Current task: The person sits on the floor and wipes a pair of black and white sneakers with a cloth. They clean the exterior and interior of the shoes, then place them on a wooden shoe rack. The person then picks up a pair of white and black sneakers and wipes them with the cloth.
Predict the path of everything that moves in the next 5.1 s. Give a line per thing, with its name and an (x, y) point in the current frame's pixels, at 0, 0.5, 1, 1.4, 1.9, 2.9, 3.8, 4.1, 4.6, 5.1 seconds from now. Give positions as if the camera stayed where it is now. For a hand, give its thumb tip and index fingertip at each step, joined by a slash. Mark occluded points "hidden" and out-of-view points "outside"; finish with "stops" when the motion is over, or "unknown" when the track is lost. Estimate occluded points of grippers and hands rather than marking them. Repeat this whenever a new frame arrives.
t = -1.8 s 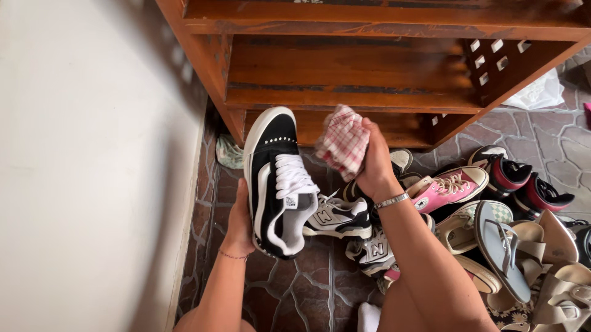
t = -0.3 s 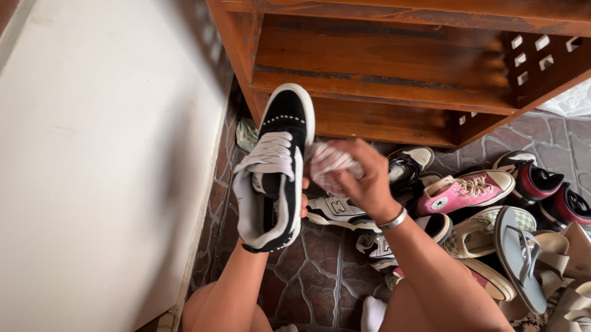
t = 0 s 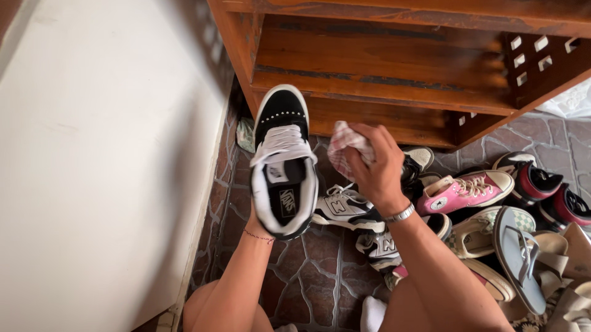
black and white studded sneaker: (284, 162) (277, 149) (265, 150) (265, 151) (272, 153) (328, 190) (311, 192) (305, 190) (287, 184) (291, 160)
red and white checked cloth: (348, 149) (312, 189) (318, 190) (324, 203) (321, 181) (372, 141) (376, 135) (383, 134) (348, 158) (338, 184)
left hand: (254, 157)/(295, 148) (245, 166)/(270, 150) (239, 171)/(254, 155) (244, 173)/(265, 163) (260, 171)/(254, 149) (302, 182)/(314, 184) (307, 201)/(321, 195) (304, 194)/(318, 195) (281, 190)/(297, 180) (257, 169)/(290, 156)
right hand: (349, 149)/(351, 128) (319, 198)/(303, 182) (317, 196)/(309, 183) (322, 198)/(310, 184) (314, 191)/(311, 167) (380, 136)/(377, 117) (393, 131)/(385, 109) (398, 134)/(398, 111) (349, 166)/(340, 150) (322, 197)/(326, 169)

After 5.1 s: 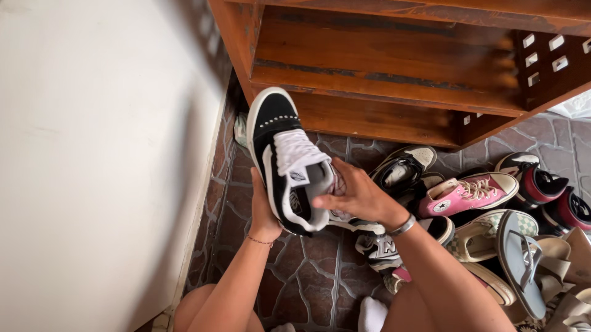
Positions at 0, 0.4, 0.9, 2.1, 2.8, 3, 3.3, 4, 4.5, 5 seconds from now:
black and white studded sneaker: (287, 161) (305, 154) (285, 166) (285, 170) (290, 175) (284, 172) (285, 172) (293, 156) (316, 135) (291, 102)
red and white checked cloth: (336, 186) (344, 166) (326, 169) (329, 170) (323, 172) (327, 187) (327, 186) (347, 202) (339, 172) (313, 125)
left hand: (253, 170)/(287, 157) (290, 177)/(274, 150) (286, 179)/(268, 145) (287, 181)/(276, 148) (290, 186)/(282, 152) (285, 184)/(275, 149) (285, 184)/(275, 149) (295, 173)/(296, 140) (286, 179)/(270, 165) (290, 224)/(269, 192)
right hand: (320, 199)/(323, 171) (331, 175)/(342, 156) (316, 181)/(323, 159) (331, 180)/(323, 161) (322, 186)/(314, 162) (325, 195)/(315, 177) (327, 192)/(318, 176) (324, 182)/(331, 171) (326, 145)/(340, 152) (304, 100)/(316, 105)

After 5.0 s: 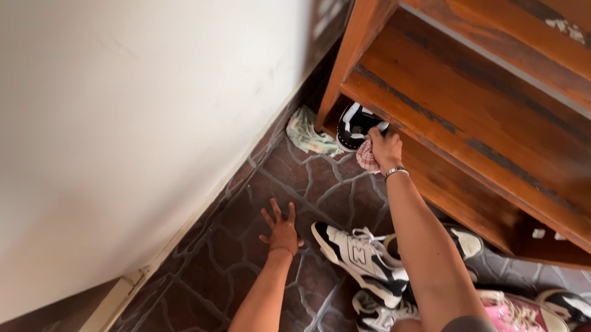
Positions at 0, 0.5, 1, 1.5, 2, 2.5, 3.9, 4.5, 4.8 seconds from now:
black and white studded sneaker: (358, 124) (350, 118) (349, 117) (347, 118) (344, 118) (360, 115) stops
red and white checked cloth: (368, 156) (362, 146) (366, 141) (364, 142) (359, 142) (380, 172) outside outside outside
left hand: (300, 245)/(293, 202) (301, 245)/(295, 203) (300, 245)/(296, 203) (300, 244)/(294, 202) (299, 242)/(292, 201) (308, 243)/(297, 204) outside outside outside
right hand: (372, 128)/(379, 137) (367, 121)/(366, 124) (369, 116)/(368, 118) (363, 115)/(362, 120) (358, 118)/(358, 124) (373, 163)/(385, 146) outside outside outside

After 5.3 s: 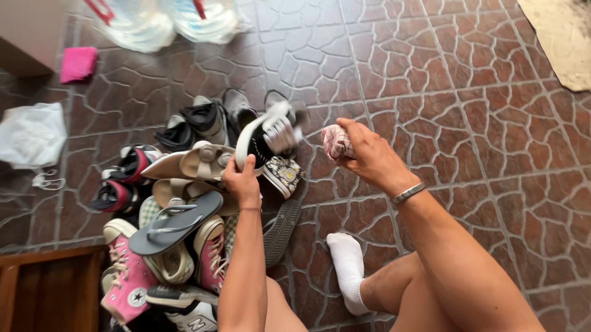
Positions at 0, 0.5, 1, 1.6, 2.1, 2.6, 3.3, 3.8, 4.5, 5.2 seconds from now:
black and white studded sneaker: (268, 135) (288, 269) (309, 310) (321, 245) (294, 259) (293, 282) (286, 288) (297, 291) (275, 280) (302, 301)
red and white checked cloth: (336, 142) (294, 186) (303, 241) (321, 181) (313, 197) (309, 188) (297, 210) (311, 192) (308, 209) (316, 218)
left hand: (252, 156)/(244, 152) (270, 215)/(260, 204) (269, 247)/(267, 232) (278, 237)/(300, 215) (266, 268)/(277, 248) (266, 282)/(286, 267) (262, 292)/(262, 266) (274, 288)/(271, 263) (247, 287)/(269, 265) (284, 288)/(290, 269)
right hand: (338, 162)/(339, 122) (305, 209)/(297, 163) (302, 268)/(302, 225) (314, 201)/(316, 175) (313, 210)/(312, 185) (305, 199)/(303, 199) (304, 212)/(291, 201) (310, 197)/(302, 181) (323, 194)/(312, 175) (317, 233)/(303, 222)

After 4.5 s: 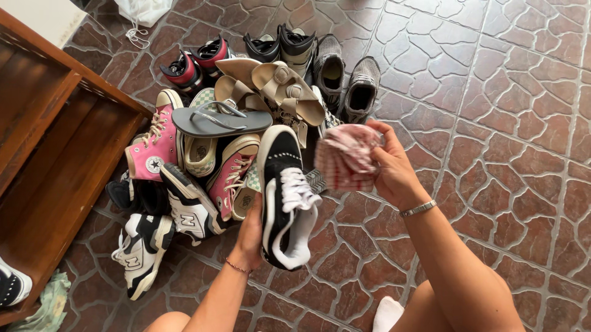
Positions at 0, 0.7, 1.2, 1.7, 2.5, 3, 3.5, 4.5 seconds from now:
black and white studded sneaker: (286, 196) (301, 228) (308, 230) (289, 217) (309, 217) (301, 217) (310, 226) (272, 204)
red and white checked cloth: (347, 157) (352, 167) (356, 184) (356, 167) (345, 166) (348, 166) (369, 148) (331, 182)
left hand: (257, 193)/(284, 190) (288, 213)/(300, 206) (282, 214)/(306, 227) (281, 210)/(310, 223) (289, 205)/(296, 191) (287, 207)/(291, 189) (284, 214)/(309, 220) (254, 202)/(299, 210)
right hand: (370, 149)/(368, 128) (345, 181)/(337, 163) (351, 157)/(340, 156) (371, 138)/(359, 128) (342, 168)/(335, 152) (346, 164)/(337, 152) (357, 154)/(364, 132) (327, 183)/(324, 163)

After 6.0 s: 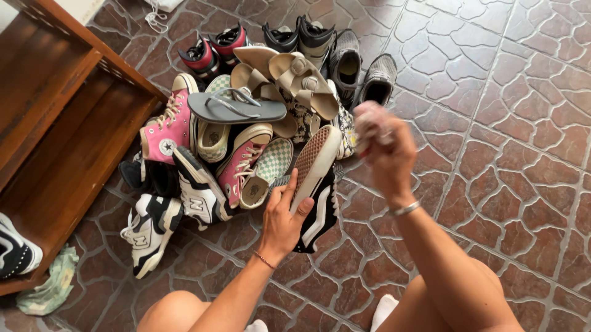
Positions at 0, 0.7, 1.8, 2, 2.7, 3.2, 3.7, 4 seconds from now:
black and white studded sneaker: (315, 188) (319, 199) (302, 198) (296, 194) (263, 173) (232, 161) (3, 110) hidden
red and white checked cloth: (370, 128) (373, 135) (343, 151) (339, 159) (321, 168) (313, 173) (190, 108) outside
left hand: (311, 203)/(293, 168) (306, 207)/(308, 177) (281, 192)/(312, 185) (278, 191)/(301, 177) (243, 178)/(271, 163) (207, 166)/(241, 146) outside/(2, 80) unknown
right hand: (375, 130)/(372, 121) (384, 131)/(378, 124) (350, 153)/(347, 143) (345, 159)/(339, 150) (323, 181)/(313, 164) (322, 181)/(311, 163) (205, 121)/(183, 91) outside

